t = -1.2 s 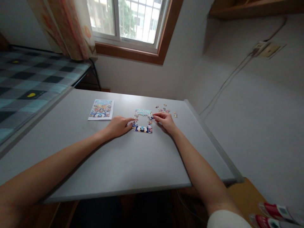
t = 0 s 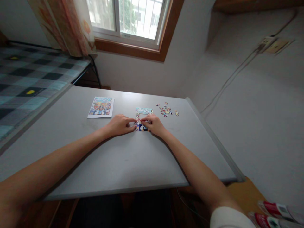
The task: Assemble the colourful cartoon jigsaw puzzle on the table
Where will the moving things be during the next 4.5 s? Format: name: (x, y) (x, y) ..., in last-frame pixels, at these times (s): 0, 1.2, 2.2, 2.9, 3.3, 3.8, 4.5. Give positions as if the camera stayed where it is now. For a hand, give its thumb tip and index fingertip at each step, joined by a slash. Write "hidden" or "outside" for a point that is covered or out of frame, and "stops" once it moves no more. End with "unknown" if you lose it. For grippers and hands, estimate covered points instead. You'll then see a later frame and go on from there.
small jigsaw piece: (141, 121) (142, 121) (150, 119) (149, 124) (149, 124) (150, 121) (147, 121)
right hand: (141, 122)/(139, 122) (145, 121)/(140, 122) (150, 117)/(150, 117) (149, 124)/(149, 125) (149, 124)/(148, 125) (152, 121)/(150, 121) (151, 122)/(146, 123)

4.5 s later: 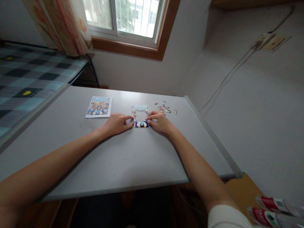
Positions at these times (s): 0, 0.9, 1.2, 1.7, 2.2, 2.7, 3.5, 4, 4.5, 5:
right hand: (150, 120)/(145, 122) (146, 121)/(144, 126) (149, 119)/(143, 120) (150, 121)/(143, 121) (151, 119)/(144, 118) (170, 112)/(170, 109) (169, 113)/(170, 113) (169, 114)/(171, 113) (169, 114)/(171, 114) (169, 114)/(170, 111)

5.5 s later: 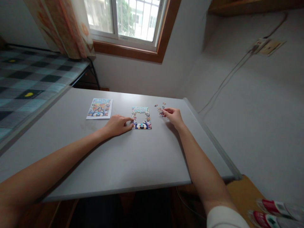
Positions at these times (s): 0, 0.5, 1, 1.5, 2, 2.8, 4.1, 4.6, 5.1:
small jigsaw piece: (162, 111) (148, 115) (143, 120) (141, 121) (139, 123) (143, 121) (139, 121) stops
right hand: (161, 110)/(162, 112) (147, 117)/(147, 116) (143, 120)/(142, 121) (142, 122)/(139, 122) (141, 123)/(137, 124) (143, 122)/(143, 122) (141, 122)/(138, 121) stops

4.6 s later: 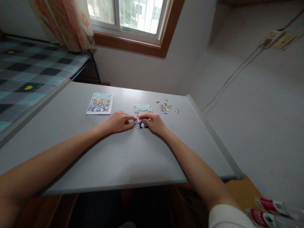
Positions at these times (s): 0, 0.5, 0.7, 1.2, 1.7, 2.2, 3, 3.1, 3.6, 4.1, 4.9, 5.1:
right hand: (141, 120)/(138, 119) (141, 120)/(137, 119) (141, 120)/(137, 119) (142, 119)/(138, 119) (145, 118)/(141, 119) (146, 119)/(141, 121) (148, 121)/(140, 124) (148, 120)/(140, 124) (148, 121)/(140, 124) (150, 118)/(141, 121) (147, 120)/(139, 122) (147, 120)/(139, 122)

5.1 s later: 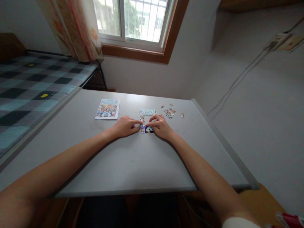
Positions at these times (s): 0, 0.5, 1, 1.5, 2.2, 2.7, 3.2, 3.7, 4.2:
left hand: (140, 127)/(143, 124) (140, 127)/(143, 124) (140, 127)/(143, 124) (140, 126)/(142, 124) (139, 127)/(142, 124) (139, 127)/(142, 124) (140, 126)/(143, 123) (142, 133)/(147, 127) (141, 130)/(145, 128)
right hand: (152, 125)/(145, 127) (155, 122)/(147, 123) (157, 121)/(149, 122) (151, 126)/(145, 128) (161, 118)/(154, 116) (159, 118)/(154, 118) (160, 118)/(155, 117) (165, 114)/(161, 113) (184, 112)/(181, 110)

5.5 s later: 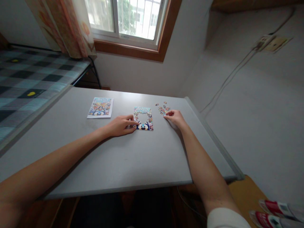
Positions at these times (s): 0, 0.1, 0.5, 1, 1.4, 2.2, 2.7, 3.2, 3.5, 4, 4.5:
small jigsaw piece: (164, 116) (164, 116) (164, 116) (157, 114) (149, 115) (145, 119) (145, 119) (143, 121) stops

